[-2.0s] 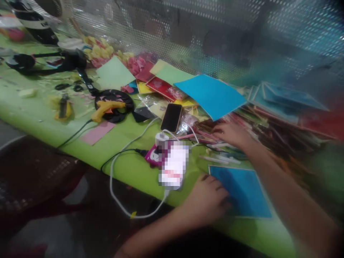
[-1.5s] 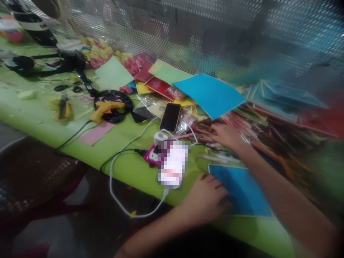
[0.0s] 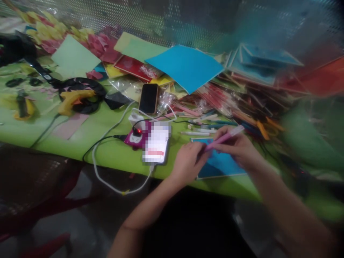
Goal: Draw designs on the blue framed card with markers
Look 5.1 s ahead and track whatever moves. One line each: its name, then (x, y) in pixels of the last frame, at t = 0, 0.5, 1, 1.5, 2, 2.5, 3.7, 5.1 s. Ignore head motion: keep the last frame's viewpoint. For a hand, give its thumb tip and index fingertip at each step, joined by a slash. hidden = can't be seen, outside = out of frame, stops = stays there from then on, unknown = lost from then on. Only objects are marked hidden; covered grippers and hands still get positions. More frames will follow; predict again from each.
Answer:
pink marker: (225, 138) (217, 149) (233, 152) (273, 146) (236, 148) (236, 150) (232, 165) hidden
left hand: (210, 151)/(205, 154) (206, 147)/(209, 132) (213, 156)/(207, 155) (204, 155)/(198, 162) (211, 173)/(208, 173) (210, 173)/(207, 175) (204, 166)/(207, 164) (200, 162)/(204, 158)
right hand: (213, 145)/(217, 140) (217, 153)/(208, 150) (232, 152)/(226, 152) (264, 135)/(263, 145) (228, 144)/(231, 145) (226, 144)/(229, 146) (225, 162)/(228, 163) (202, 131)/(202, 133)

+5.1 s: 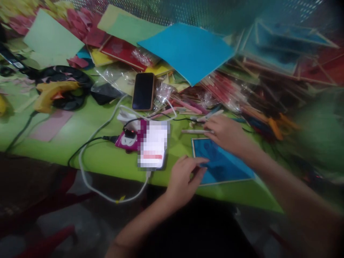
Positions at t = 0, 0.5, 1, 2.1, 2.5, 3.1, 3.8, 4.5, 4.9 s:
white marker with pink tip: (197, 132) (215, 148) (239, 165) (240, 146) stops
left hand: (204, 168)/(209, 163) (197, 160)/(199, 145) (221, 173)/(211, 175) (211, 179)/(208, 182) stops
right hand: (206, 131)/(205, 133) (219, 149)/(218, 148) (232, 162)/(228, 166) (232, 142)/(236, 146) stops

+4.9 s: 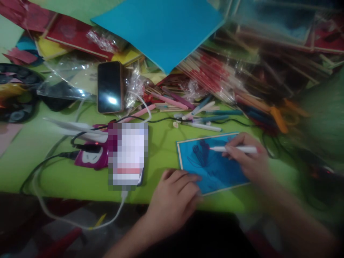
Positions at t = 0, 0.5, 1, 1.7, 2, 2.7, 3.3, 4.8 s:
right hand: (224, 145)/(230, 149) (224, 143)/(229, 147) (224, 142)/(228, 146) (223, 142)/(228, 146) (222, 143)/(227, 147) (223, 143)/(228, 148) (221, 144)/(226, 147) (230, 141)/(233, 142)

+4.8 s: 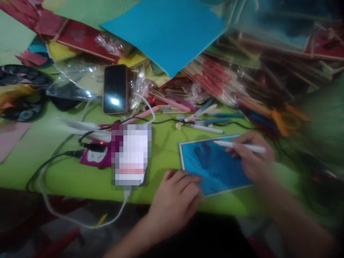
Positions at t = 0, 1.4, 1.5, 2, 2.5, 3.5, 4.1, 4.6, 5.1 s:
white marker with pink tip: (240, 146) (243, 143) (238, 145) (230, 148) (228, 149) (235, 148) (256, 155) (281, 164) (236, 181)
left hand: (199, 192)/(199, 196) (199, 193)/(199, 196) (199, 192)/(199, 196) (200, 193)/(199, 195) (200, 193)/(199, 195) (200, 193)/(198, 196) (197, 192)/(198, 196) (190, 181)/(197, 176) (199, 182)/(200, 176)
right hand: (231, 143)/(234, 145) (233, 142)/(235, 140) (230, 144)/(232, 141) (223, 145)/(227, 147) (222, 147)/(225, 149) (229, 145)/(232, 146) unknown

